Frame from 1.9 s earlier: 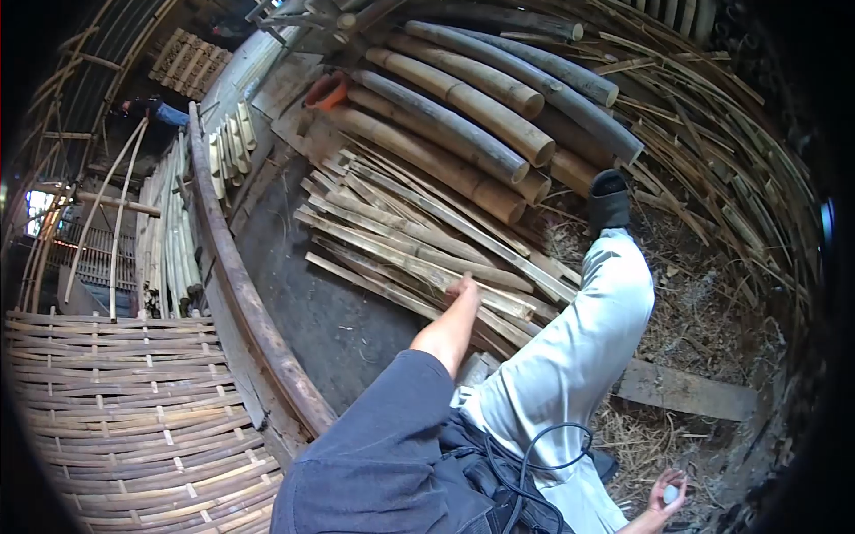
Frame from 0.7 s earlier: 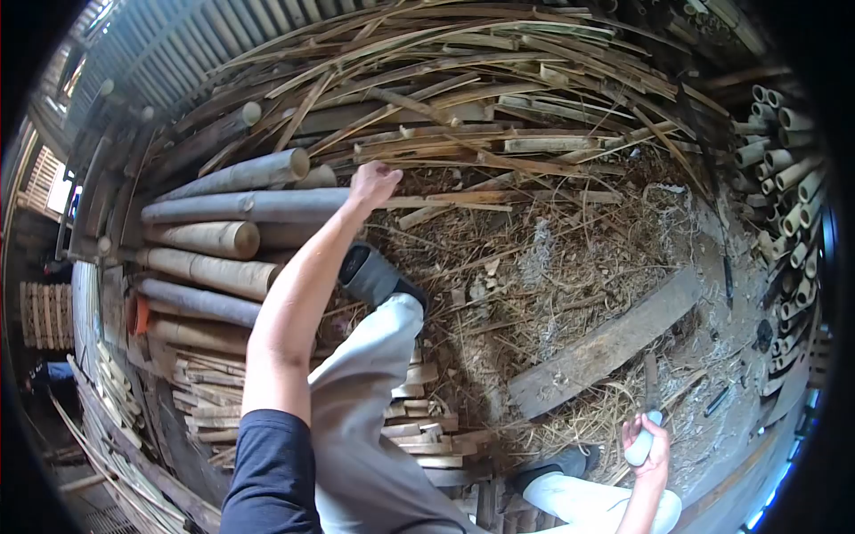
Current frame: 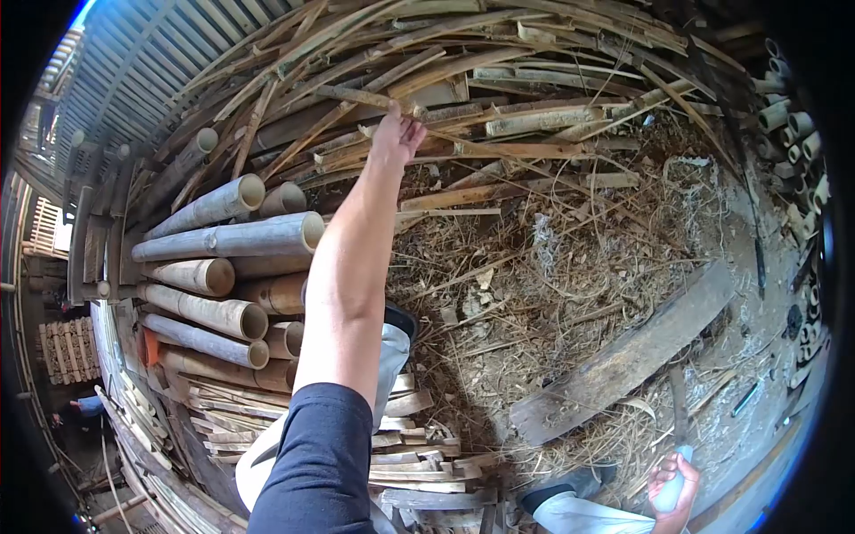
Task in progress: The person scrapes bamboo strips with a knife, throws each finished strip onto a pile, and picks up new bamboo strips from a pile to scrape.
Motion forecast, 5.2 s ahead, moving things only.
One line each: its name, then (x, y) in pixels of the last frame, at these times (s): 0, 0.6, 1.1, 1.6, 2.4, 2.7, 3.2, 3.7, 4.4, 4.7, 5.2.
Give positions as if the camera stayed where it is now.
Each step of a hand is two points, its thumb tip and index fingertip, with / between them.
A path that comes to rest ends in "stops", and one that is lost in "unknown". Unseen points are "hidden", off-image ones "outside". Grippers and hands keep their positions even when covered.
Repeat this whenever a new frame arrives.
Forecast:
knife with a white handle: (681, 438) (692, 403) (695, 387) (700, 389) (705, 393) (709, 400) (721, 468) (726, 502) hidden hidden hidden
long wide bamboo strip: (354, 21) (354, 21) (354, 21) (354, 21) (354, 21) (380, 18) outside (687, 491) (642, 435) (631, 439) (662, 410)
left hand: (394, 99)/(404, 115) (259, 142)/(240, 142) (252, 162)/(240, 151) (264, 179)/(256, 164) (275, 112)/(259, 89) (272, 121)/(264, 115) (100, 185)/(101, 192) outside (571, 511)/(563, 502) (552, 490)/(544, 487) (460, 493)/(459, 489)
right hand: (682, 455)/(679, 457) (687, 421)/(684, 424) (687, 404)/(688, 409) (690, 407)/(691, 408) (692, 412)/(692, 414) (696, 424)/(697, 424) (701, 485)/(704, 482) (729, 506)/(723, 469) (723, 472)/(721, 443) (719, 475)/(719, 443) (723, 484)/(725, 452)

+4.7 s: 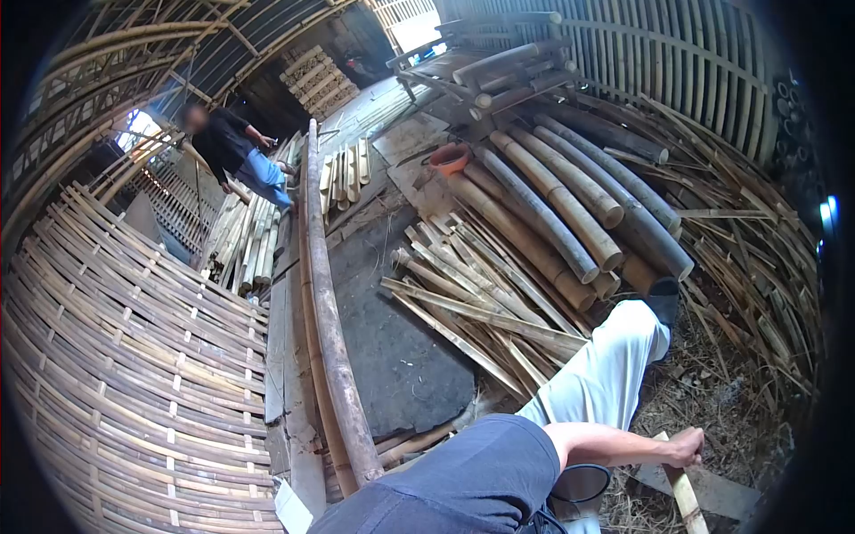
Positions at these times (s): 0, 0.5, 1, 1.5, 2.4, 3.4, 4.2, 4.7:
long wide bamboo strip: (689, 507) (699, 517) outside hidden hidden hidden hidden hidden
left hand: (693, 461)/(691, 457) (716, 391)/(713, 392) (752, 384)/(747, 393) (781, 421)/(790, 399) (749, 500)/(767, 466) unknown

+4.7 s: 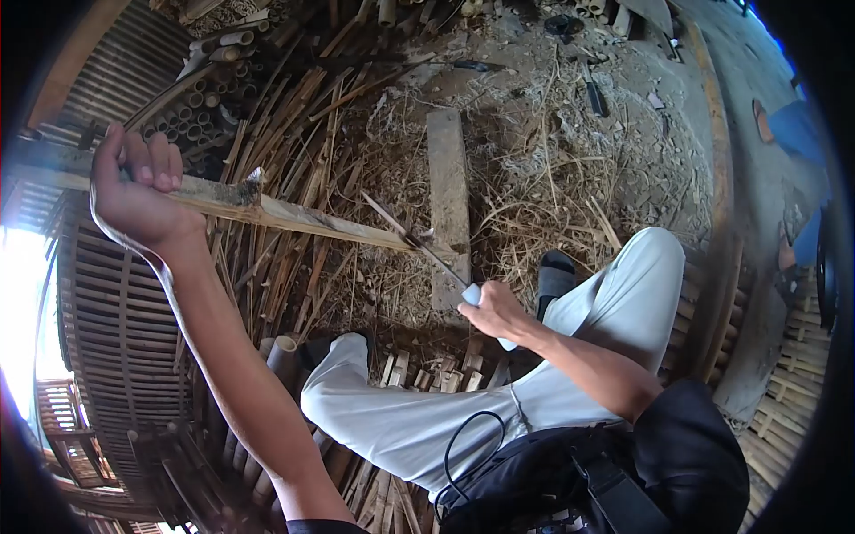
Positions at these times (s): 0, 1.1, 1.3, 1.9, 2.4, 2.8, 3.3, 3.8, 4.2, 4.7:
knife with a white handle: (441, 264) (433, 180) (454, 274) (450, 122) (451, 271) (434, 151) (468, 263) (456, 250) (475, 276) (461, 268)
long wide bamboo strip: (207, 199) (228, 205) (222, 219) (230, 220) (222, 238) (233, 240) (225, 266) (241, 179) (276, 176) (237, 211)
left hand: (116, 121)/(125, 163) (133, 127)/(132, 173) (129, 164)/(122, 187) (139, 166)/(128, 198) (136, 201)/(125, 217) (136, 201)/(125, 216) (148, 251)/(134, 262) (161, 127)/(143, 141) (172, 110)/(148, 127) (144, 185)/(130, 199)
right hand: (466, 305)/(482, 310) (433, 237)/(441, 243) (476, 302)/(488, 300) (431, 188)/(445, 204) (471, 309)/(486, 312) (438, 222)/(447, 232) (483, 295)/(498, 299) (463, 280)/(481, 300) (472, 289)/(484, 308) (460, 297)/(475, 315)

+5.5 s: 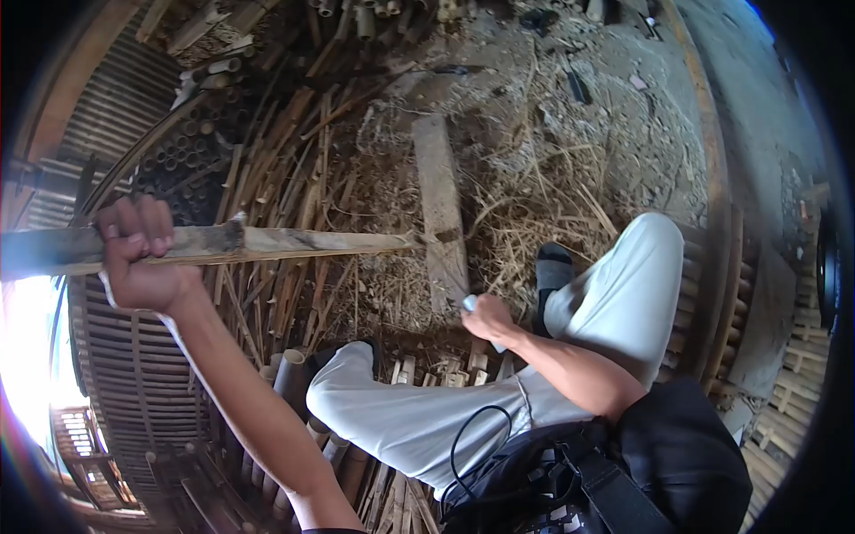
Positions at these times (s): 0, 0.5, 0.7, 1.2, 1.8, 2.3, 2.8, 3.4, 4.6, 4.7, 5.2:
knife with a white handle: (454, 282) (445, 241) (455, 232) (398, 125) (472, 113) (397, 252) (480, 255) (376, 247) (421, 268) (392, 264) (414, 270)
long wide bamboo strip: (200, 244) (180, 257) (171, 259) (295, 102) (371, 174) (280, 307) (184, 278) (194, 199) (210, 251) (210, 248) (207, 254)
left hand: (136, 239)/(122, 237) (138, 243)/(119, 234) (136, 240)/(121, 218) (219, 163)/outside (407, 332)/(390, 275) (175, 366)/(188, 358) (80, 259)/(103, 283) (107, 131)/(120, 161) (95, 189)/(113, 222) (97, 188)/(112, 220) (95, 198)/(109, 219)
right hand: (466, 312)/(479, 317) (456, 286)/(478, 305) (447, 288)/(471, 294) (381, 212)/(401, 190) (412, 82)/(443, 95) (357, 257)/(355, 254) (461, 290)/(464, 294) (412, 287)/(427, 309) (452, 311)/(458, 311) (429, 309)/(432, 308) (448, 307)/(465, 310)

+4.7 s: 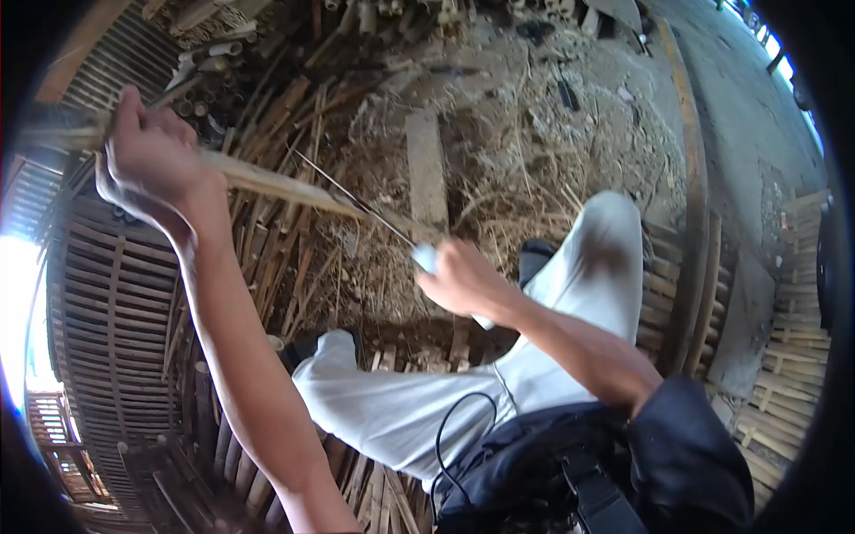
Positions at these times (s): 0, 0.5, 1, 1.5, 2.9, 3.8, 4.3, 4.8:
knife with a white handle: (393, 230) (411, 241) (410, 243) (379, 154) (396, 223) (435, 217) (412, 165) (456, 240)
long wide bamboo strip: (234, 172) (230, 177) (249, 171) (248, 152) (247, 172) (244, 123) (253, 136) (233, 146)
left hand: (130, 94)/(142, 124) (129, 99)/(140, 120) (151, 87)/(173, 95) (153, 67)/(172, 77) (136, 101)/(132, 134) (148, 65)/(162, 66) (160, 74)/(163, 85) (137, 90)/(137, 104)
right hand: (427, 275)/(429, 276) (442, 278)/(459, 282) (439, 284)/(445, 290) (422, 184)/(419, 228) (420, 260)/(429, 264) (455, 250)/(461, 252) (431, 205)/(440, 208) (478, 271)/(485, 276)

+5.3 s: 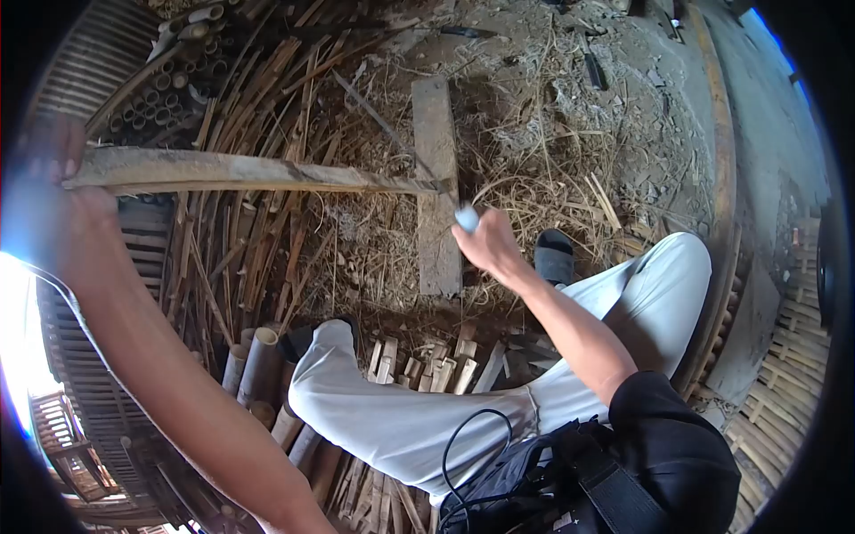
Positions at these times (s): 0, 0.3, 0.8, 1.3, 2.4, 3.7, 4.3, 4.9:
knife with a white handle: (427, 171) (475, 219) (462, 212) (464, 234) (477, 250) (437, 176) (471, 246) (466, 172)
long wide bamboo strip: (167, 170) (164, 172) (141, 198) (160, 188) (160, 192) (166, 171) (164, 163) (121, 196)
right hand: (459, 230)/(466, 229) (473, 247)/(476, 245) (454, 246)/(461, 251) (475, 253)/(481, 250) (486, 292)/(489, 294) (452, 222)/(463, 233) (487, 274)/(495, 280) (483, 244)/(489, 252)

